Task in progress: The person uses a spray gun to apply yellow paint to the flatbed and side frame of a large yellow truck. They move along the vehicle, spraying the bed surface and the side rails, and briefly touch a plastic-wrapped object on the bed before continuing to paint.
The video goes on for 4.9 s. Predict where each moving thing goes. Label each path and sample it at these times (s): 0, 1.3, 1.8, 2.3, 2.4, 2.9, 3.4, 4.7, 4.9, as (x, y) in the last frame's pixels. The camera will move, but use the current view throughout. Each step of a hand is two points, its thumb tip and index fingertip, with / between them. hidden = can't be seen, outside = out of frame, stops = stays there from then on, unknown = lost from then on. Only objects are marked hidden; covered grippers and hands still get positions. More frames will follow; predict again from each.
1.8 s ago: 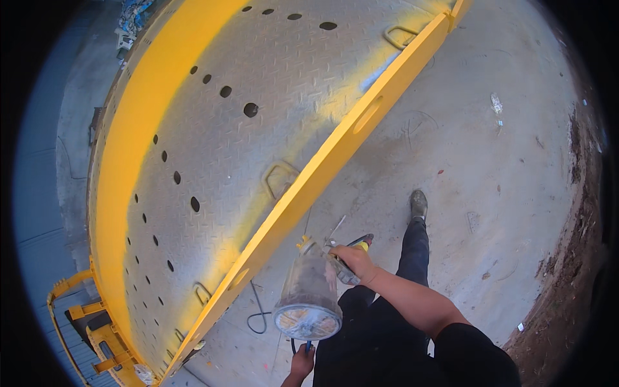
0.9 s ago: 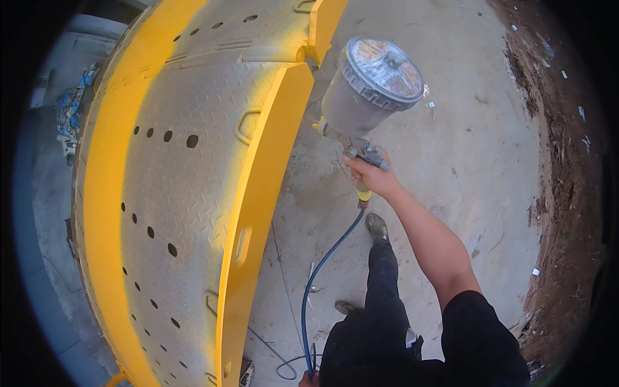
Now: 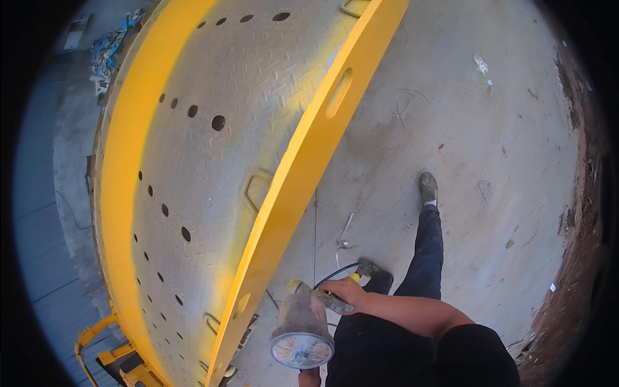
paint spray gun with plastic cup: (309, 310) (439, 5) outside outside outside hidden outside outside outside
blue and black air hose: (334, 274) (400, 178) (446, 160) (479, 151) (485, 132) (491, 74) (442, 107) (420, 77) (442, 56)
left hand: (317, 364)/(313, 367) (394, 268)/(388, 275) (451, 222)/(442, 232) (508, 202)/(501, 214) (508, 186)/(502, 196) (511, 143)/(508, 155) (489, 184)/(486, 200) (502, 126)/(497, 143) (508, 90)/(505, 104)
right hand: (333, 307)/(320, 290) (450, 25)/(451, 29) outside outside outside unknown

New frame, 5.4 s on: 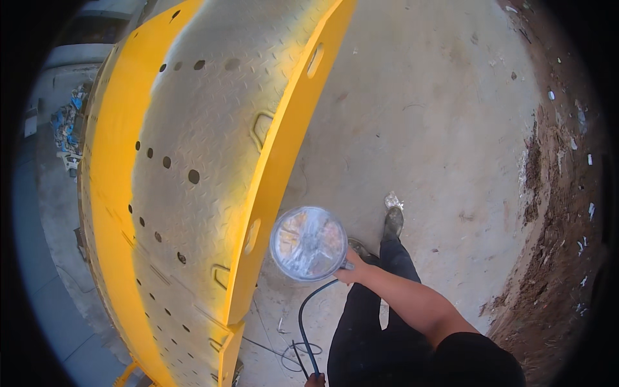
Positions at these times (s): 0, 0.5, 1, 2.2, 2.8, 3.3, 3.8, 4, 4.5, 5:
paint spray gun with plastic cup: (311, 248) (288, 291) (365, 113) (217, 305) outside (404, 6) (358, 157) (402, 21) (365, 141) (401, 30)
blue and black air hose: (302, 310) (304, 324) (322, 277) (349, 313) (421, 208) (393, 184) (356, 266) (349, 199) (377, 280) (353, 178)
left hand: (323, 376)/(322, 375) (319, 374)/(317, 371) (323, 369)/(322, 366) (343, 354)/(344, 353) (388, 333)/(386, 332) (432, 307)/(424, 308) (394, 341)/(388, 340) (401, 320)/(393, 319) (399, 319)/(394, 324) (401, 288)/(394, 292)
right hand: (323, 267)/(317, 256) (309, 293)/(304, 283) (350, 175)/(353, 174) (258, 325)/(265, 312) outside (404, 29)/(404, 29) (379, 161)/(367, 147) (393, 45)/(395, 49) (380, 136)/(369, 121) (390, 45)/(389, 44)

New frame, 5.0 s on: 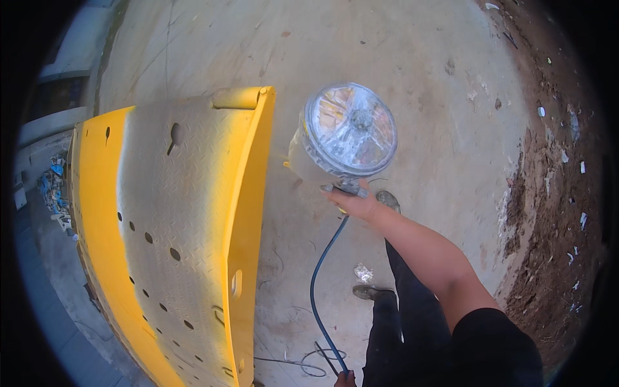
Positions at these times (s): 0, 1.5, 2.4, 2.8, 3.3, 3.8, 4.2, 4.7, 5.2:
paint spray gun with plastic cup: (339, 155) (333, 375) outside outside hidden hidden hidden outside outside
blue and black air hose: (313, 283) (353, 354) outside outside outside outside outside outside outside
left hand: (350, 374)/(348, 372) (382, 385)/(382, 385) outside outside outside outside outside outside outside
right hand: (322, 193)/(322, 186) (345, 379)/(338, 378) outside outside outside outside outside outside outside

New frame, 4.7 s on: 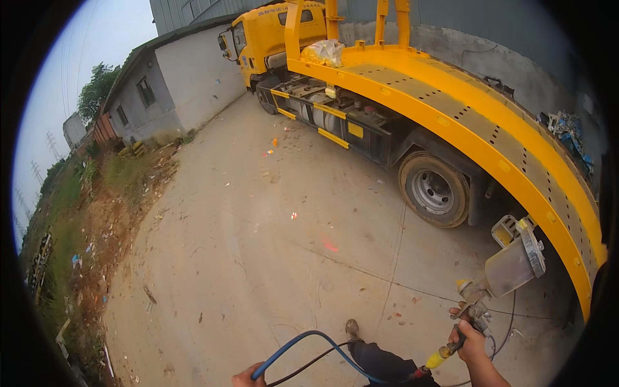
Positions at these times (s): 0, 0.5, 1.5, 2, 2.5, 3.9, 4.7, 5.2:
paint spray gun with plastic cup: (488, 288) (342, 151) (265, 98) (254, 81) (256, 90) (272, 84) stops
blue and black air hose: (314, 334) (244, 209) (221, 126) (232, 119) (247, 98) (260, 87) stops
left hand: (261, 374)/(262, 364) (203, 232)/(204, 229) (198, 128)/(198, 130) (213, 122)/(212, 122) (242, 90)/(247, 87) (252, 98)/(252, 98) (248, 106)/(248, 107) (247, 107)/(247, 108)
right hand: (464, 320)/(462, 307) (328, 170)/(328, 172) (257, 105)/(258, 106) (247, 89)/(252, 89) (249, 97)/(250, 98) (265, 85)/(264, 87) stops

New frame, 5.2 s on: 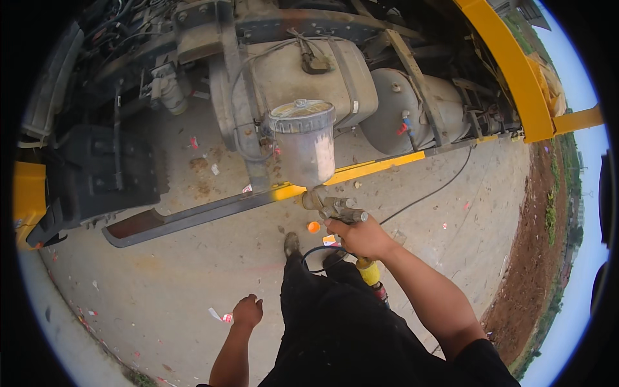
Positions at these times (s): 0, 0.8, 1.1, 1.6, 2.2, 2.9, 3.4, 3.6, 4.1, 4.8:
paint spray gun with plastic cup: (314, 182) (408, 153) (429, 147) (445, 148) (373, 169) (435, 167) (435, 184) (419, 191) (437, 192) (373, 221)
blue and black air hose: (324, 248) (393, 222) (414, 213) (424, 206) (370, 220) (406, 214) (413, 207) (405, 208) (415, 206) (364, 299)
left hand: (260, 302)/(254, 300) (281, 293)/(272, 292) (303, 289)/(294, 289) (314, 289)/(304, 289) (287, 307)/(280, 307) (290, 310)/(282, 309) (299, 306)/(290, 306) (301, 314)/(292, 314) (300, 321)/(290, 321) (220, 338)/(213, 336)
right hand: (331, 222)/(332, 226) (409, 185)/(408, 193) (431, 173)/(430, 182) (446, 173)/(444, 181) (383, 204)/(381, 205) (430, 193)/(426, 200) (430, 206)/(427, 213) (418, 214)/(416, 220) (428, 210)/(423, 215) (361, 248)/(356, 253)

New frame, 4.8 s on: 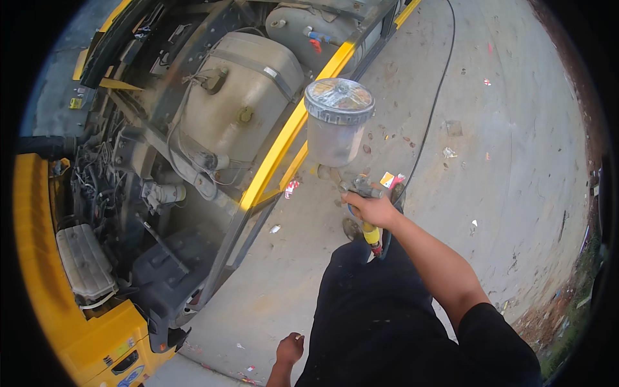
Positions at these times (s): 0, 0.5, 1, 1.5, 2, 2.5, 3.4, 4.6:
paint spray gun with plastic cup: (339, 160) (306, 197) (363, 157) (314, 196) (363, 140) (400, 84) (355, 148) (355, 112)
blue and black air hose: (387, 247) (368, 208) (373, 233) (369, 204) (394, 180) (418, 163) (405, 176) (368, 194)
left hand: (303, 337)/(299, 336) (297, 348)/(294, 348) (292, 348)/(288, 348) (291, 355)/(286, 355) (300, 349)/(295, 350) (330, 337)/(326, 340) (341, 331)/(336, 333) (333, 334)/(336, 337)
right hand: (344, 197)/(347, 204) (319, 226)/(322, 228) (352, 191)/(352, 198) (322, 225)/(321, 225) (360, 170)/(359, 178) (396, 111)/(395, 120) (367, 177)/(366, 184) (348, 136)/(349, 142)

